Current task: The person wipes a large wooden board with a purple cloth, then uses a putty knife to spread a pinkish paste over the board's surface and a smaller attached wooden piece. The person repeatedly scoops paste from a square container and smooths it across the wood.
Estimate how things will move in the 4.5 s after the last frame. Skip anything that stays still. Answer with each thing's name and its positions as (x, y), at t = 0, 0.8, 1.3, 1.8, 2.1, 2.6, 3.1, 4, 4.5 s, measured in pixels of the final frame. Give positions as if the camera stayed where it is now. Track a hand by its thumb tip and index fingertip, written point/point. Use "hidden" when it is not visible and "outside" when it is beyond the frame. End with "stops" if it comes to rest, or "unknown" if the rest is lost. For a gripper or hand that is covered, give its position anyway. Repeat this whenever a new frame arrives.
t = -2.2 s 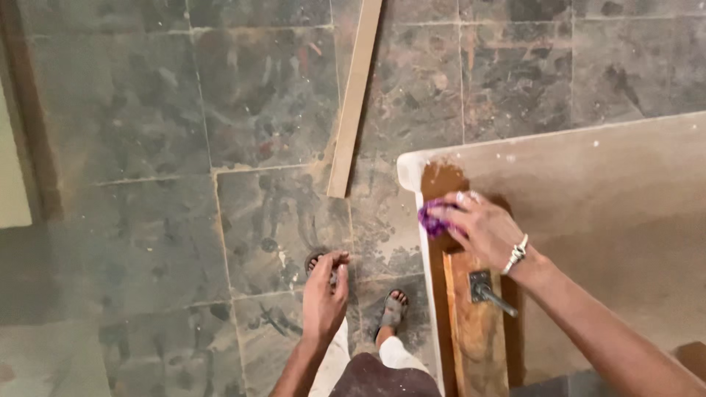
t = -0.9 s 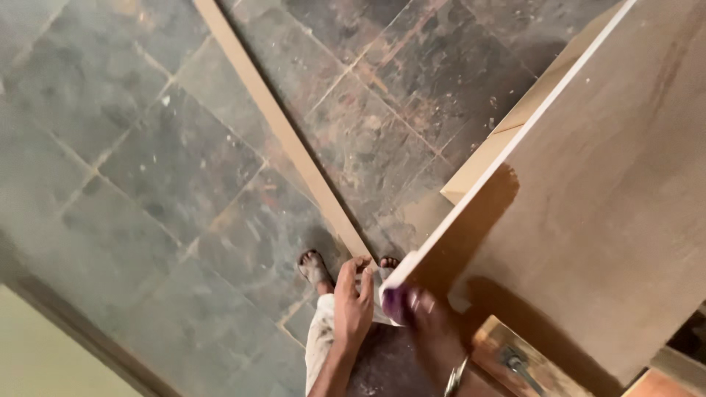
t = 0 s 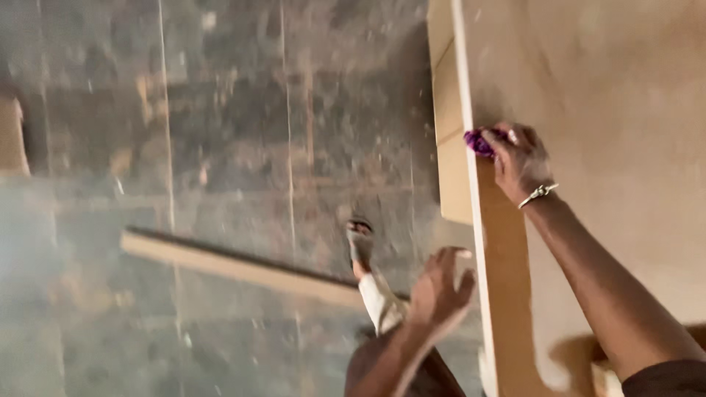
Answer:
purple cloth: (481, 142) outside outside outside outside outside outside outside (541, 186)
left hand: (467, 273)/(461, 254) outside outside outside outside outside outside (496, 136)/(516, 149) (529, 28)/(547, 32)
right hand: (500, 155)/(486, 133) outside outside outside outside outside outside outside (515, 193)/(542, 177)

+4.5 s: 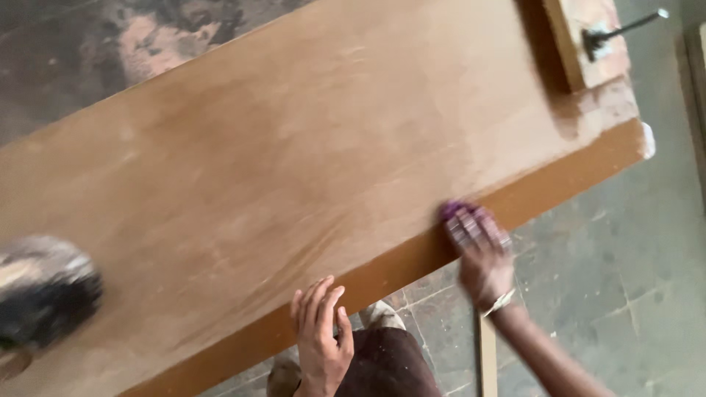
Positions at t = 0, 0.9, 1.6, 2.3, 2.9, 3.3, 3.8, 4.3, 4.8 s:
purple cloth: (459, 216) (1, 352) (231, 252) (121, 224) outside (203, 278) (101, 304) outside (292, 240)
brown cylindrical can of wood stain: (39, 300) (39, 300) (39, 300) (20, 239) (18, 169) (30, 167) stops
left hand: (340, 306)/(338, 287) outside (48, 318)/(46, 295) (40, 297)/(85, 262) (35, 238)/(69, 210) (91, 312)/(106, 290) (36, 360)/(48, 339) outside (147, 331)/(150, 311)
right hand: (472, 246)/(451, 220) (18, 377)/outside (242, 263)/(224, 238) (124, 210)/(134, 198) outside (198, 269)/(208, 253) (121, 336)/(84, 308) outside (300, 267)/(284, 232)

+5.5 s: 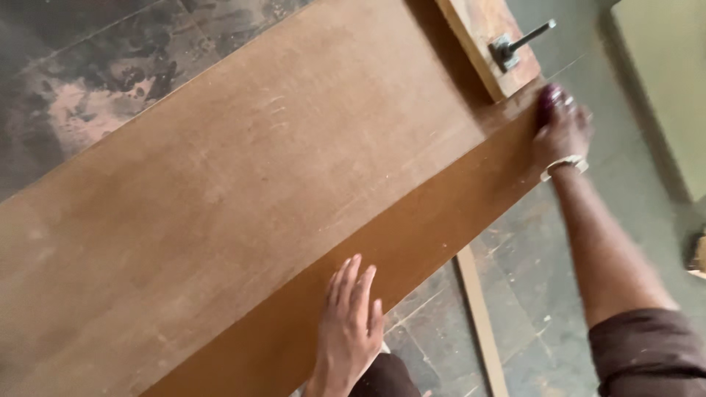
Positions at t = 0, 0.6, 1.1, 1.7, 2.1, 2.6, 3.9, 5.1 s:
purple cloth: (552, 104) (343, 242) outside outside outside outside (478, 102) outside
left hand: (376, 301)/(368, 267) (264, 339)/(243, 312) outside outside outside outside (339, 274)/(313, 238) outside
right hand: (553, 124)/(552, 86) (350, 274)/(317, 243) outside outside outside outside (476, 137)/(469, 93) outside

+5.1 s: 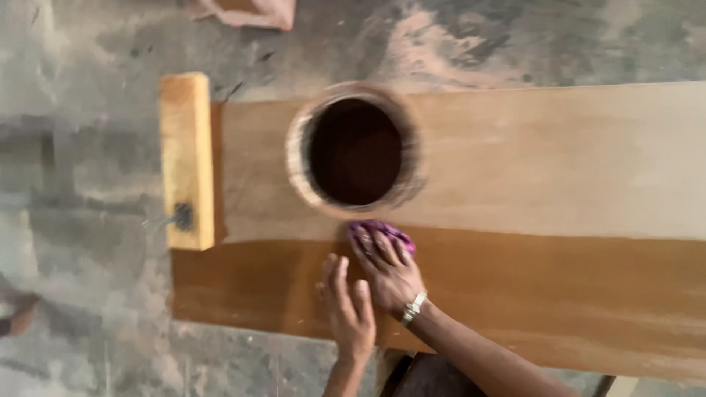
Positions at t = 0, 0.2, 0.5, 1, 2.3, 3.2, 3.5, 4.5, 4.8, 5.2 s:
purple cloth: (382, 237) (279, 225) (297, 237) (503, 194) (365, 214) (227, 227) (223, 112) outside outside (513, 203)
brown cylindrical can of wood stain: (353, 151) (353, 151) (353, 151) (379, 151) (245, 315) (222, 333) (226, 305) stops
left hand: (362, 282)/(342, 257) (255, 288)/(247, 272) (224, 262)/(221, 244) (353, 170)/(318, 156) (236, 332)/(212, 300) (203, 361)/(188, 347) (229, 351)/(219, 339) (555, 264)/(550, 228) (565, 269)/(561, 233) (454, 268)/(432, 237)
right hand: (366, 276)/(357, 237) (265, 263)/(254, 227) (299, 268)/(272, 244) (517, 195)/(514, 161) (374, 228)/(370, 208) (252, 229)/(218, 227) (244, 126)/(227, 110) outside outside (500, 235)/(488, 194)

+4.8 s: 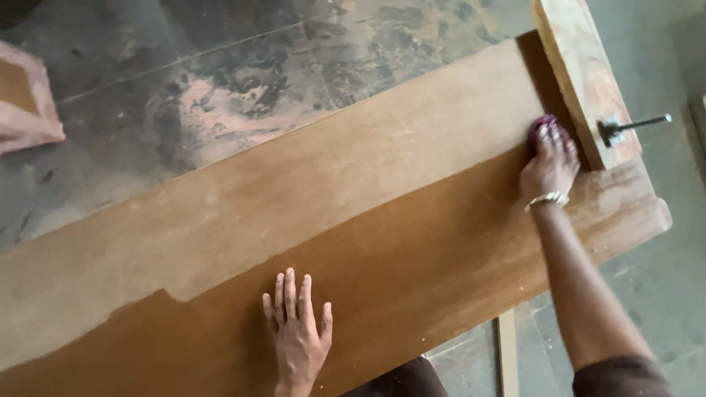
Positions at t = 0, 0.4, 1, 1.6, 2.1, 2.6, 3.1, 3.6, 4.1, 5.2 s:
purple cloth: (546, 131) (261, 264) (6, 346) (521, 118) (325, 177) outside (232, 184) (515, 57) (170, 203) (335, 99)
left hand: (325, 303)/(303, 276) (212, 366)/(184, 343) outside (290, 274)/(264, 245) (235, 271)/(210, 249) outside (124, 303)/(114, 280) (300, 215)/(277, 189) (143, 298)/(124, 275) (230, 246)/(207, 220)
right hand: (536, 154)/(539, 122) (267, 297)/(234, 268) (27, 377)/outside (519, 148)/(523, 107) (330, 211)/(308, 176) outside (246, 213)/(215, 186) (508, 83)/(508, 50) (172, 236)/(138, 203) (345, 132)/(323, 93)

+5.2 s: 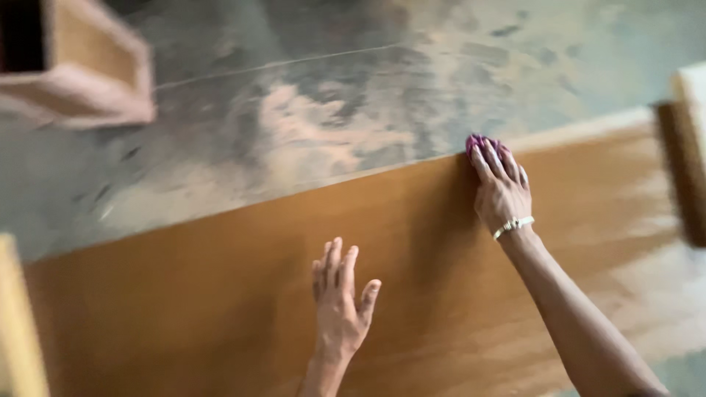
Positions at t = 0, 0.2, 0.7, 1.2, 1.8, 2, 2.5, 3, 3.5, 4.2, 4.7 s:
purple cloth: (483, 150) (598, 120) (683, 188) outside (688, 255) (684, 242) outside outside outside hidden hidden
left hand: (376, 280)/(350, 247) (463, 263)/(436, 229) (525, 279)/(504, 242) (469, 307)/(452, 274) (498, 326)/(482, 292) (511, 330)/(496, 293) (451, 357)/(442, 322) outside outside outside outside
right hand: (485, 182)/(474, 142) (591, 157)/(591, 116) (674, 226)/(686, 181) outside (669, 270)/(682, 235) (676, 265)/(683, 230) outside outside outside outside outside

